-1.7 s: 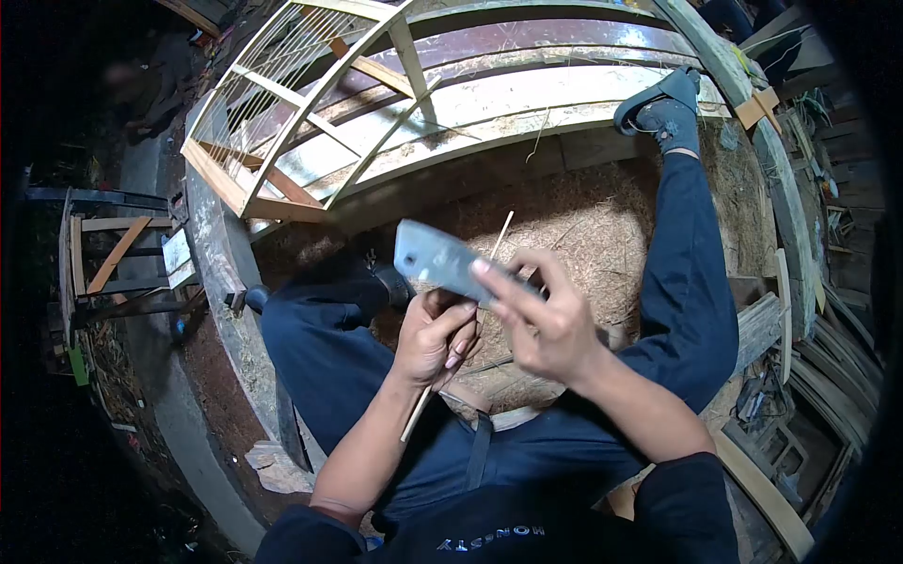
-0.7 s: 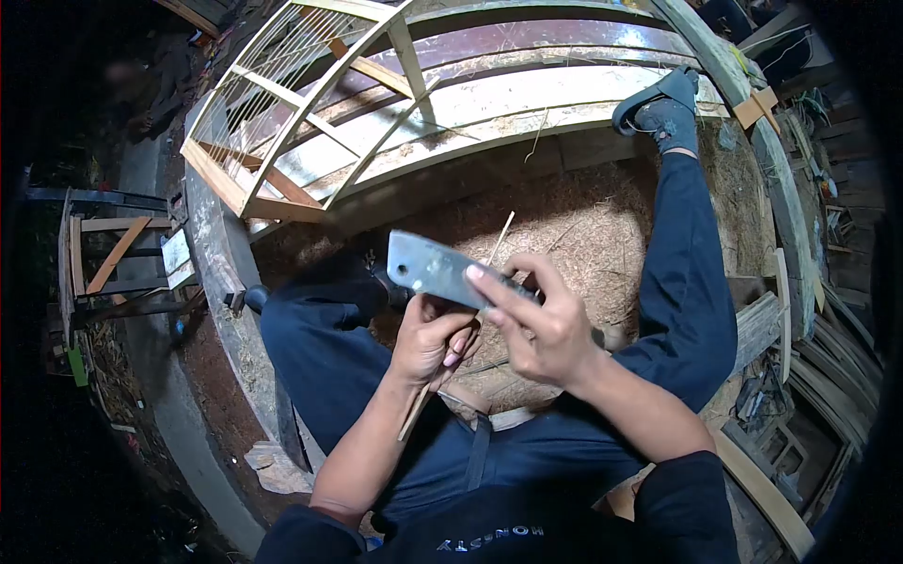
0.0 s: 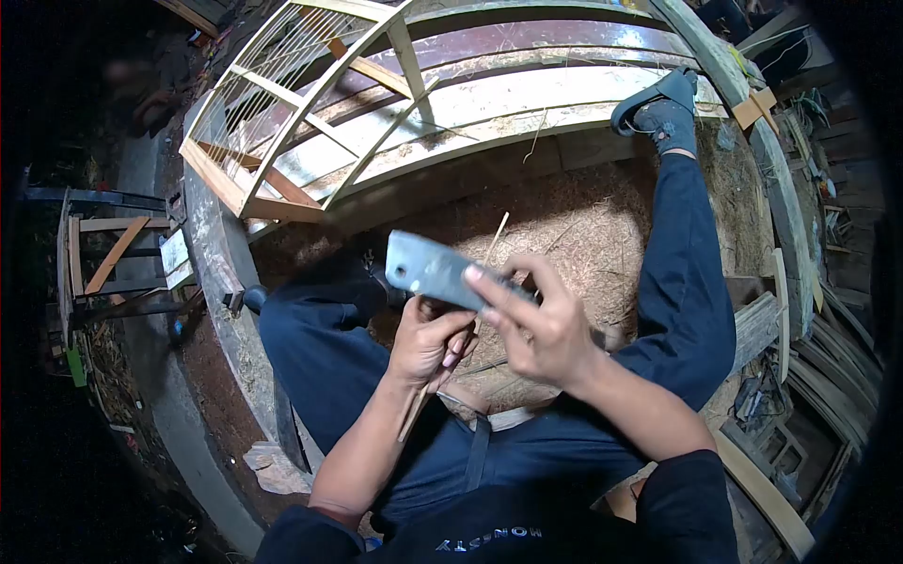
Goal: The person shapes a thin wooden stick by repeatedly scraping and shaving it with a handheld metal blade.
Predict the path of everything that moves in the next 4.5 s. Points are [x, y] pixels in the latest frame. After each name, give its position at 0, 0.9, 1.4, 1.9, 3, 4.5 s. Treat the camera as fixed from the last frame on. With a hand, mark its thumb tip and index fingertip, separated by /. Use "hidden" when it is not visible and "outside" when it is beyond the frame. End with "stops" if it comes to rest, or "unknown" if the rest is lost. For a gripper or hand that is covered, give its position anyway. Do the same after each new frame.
metal cleaver blade: [474, 285] [495, 258] [530, 200] [553, 255] [470, 286] [478, 317]
thin wooden stick: [451, 333] [460, 325] [458, 328] [459, 322] [449, 334] [452, 359]
left hand: [474, 299]/[480, 289] [486, 303]/[488, 295] [481, 306]/[483, 271] [476, 294]/[476, 267] [465, 297]/[480, 278] [466, 315]/[478, 318]
right hand: [496, 301]/[482, 263] [504, 295]/[487, 254] [536, 234]/[535, 197] [569, 220]/[532, 235] [499, 310]/[478, 271] [510, 329]/[498, 290]

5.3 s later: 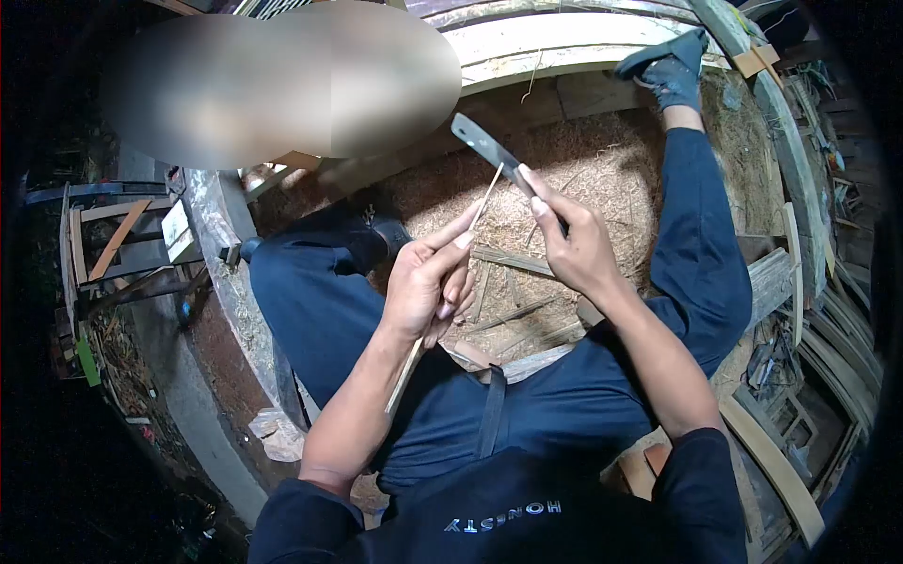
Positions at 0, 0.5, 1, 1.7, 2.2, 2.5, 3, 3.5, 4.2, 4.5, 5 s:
metal cleaver blade: [519, 175] [528, 198] [502, 247] [493, 245] [494, 244] [501, 238] [503, 234] [499, 243] [530, 218] [543, 234] [518, 215]
thin wooden stick: [444, 286] [457, 320] [457, 321] [459, 313] [463, 313] [465, 315] [466, 312] [465, 311] [471, 303] stops
left hand: [466, 238]/[480, 208] [479, 275]/[488, 248] [478, 269]/[484, 243] [483, 259]/[495, 254] [483, 262]/[496, 251] [488, 263]/[503, 256] [490, 266]/[499, 241] [486, 264]/[500, 256] [495, 259]/[501, 236] stops
right hand: [539, 204]/[528, 169] [557, 253]/[547, 214] [520, 275]/[514, 236] [508, 265]/[506, 227] [513, 268]/[502, 235] [518, 262]/[510, 231] [519, 256]/[516, 223] [512, 265]/[508, 232] [533, 235]/[530, 220] [542, 230]/[525, 230] [529, 242]/[520, 218]

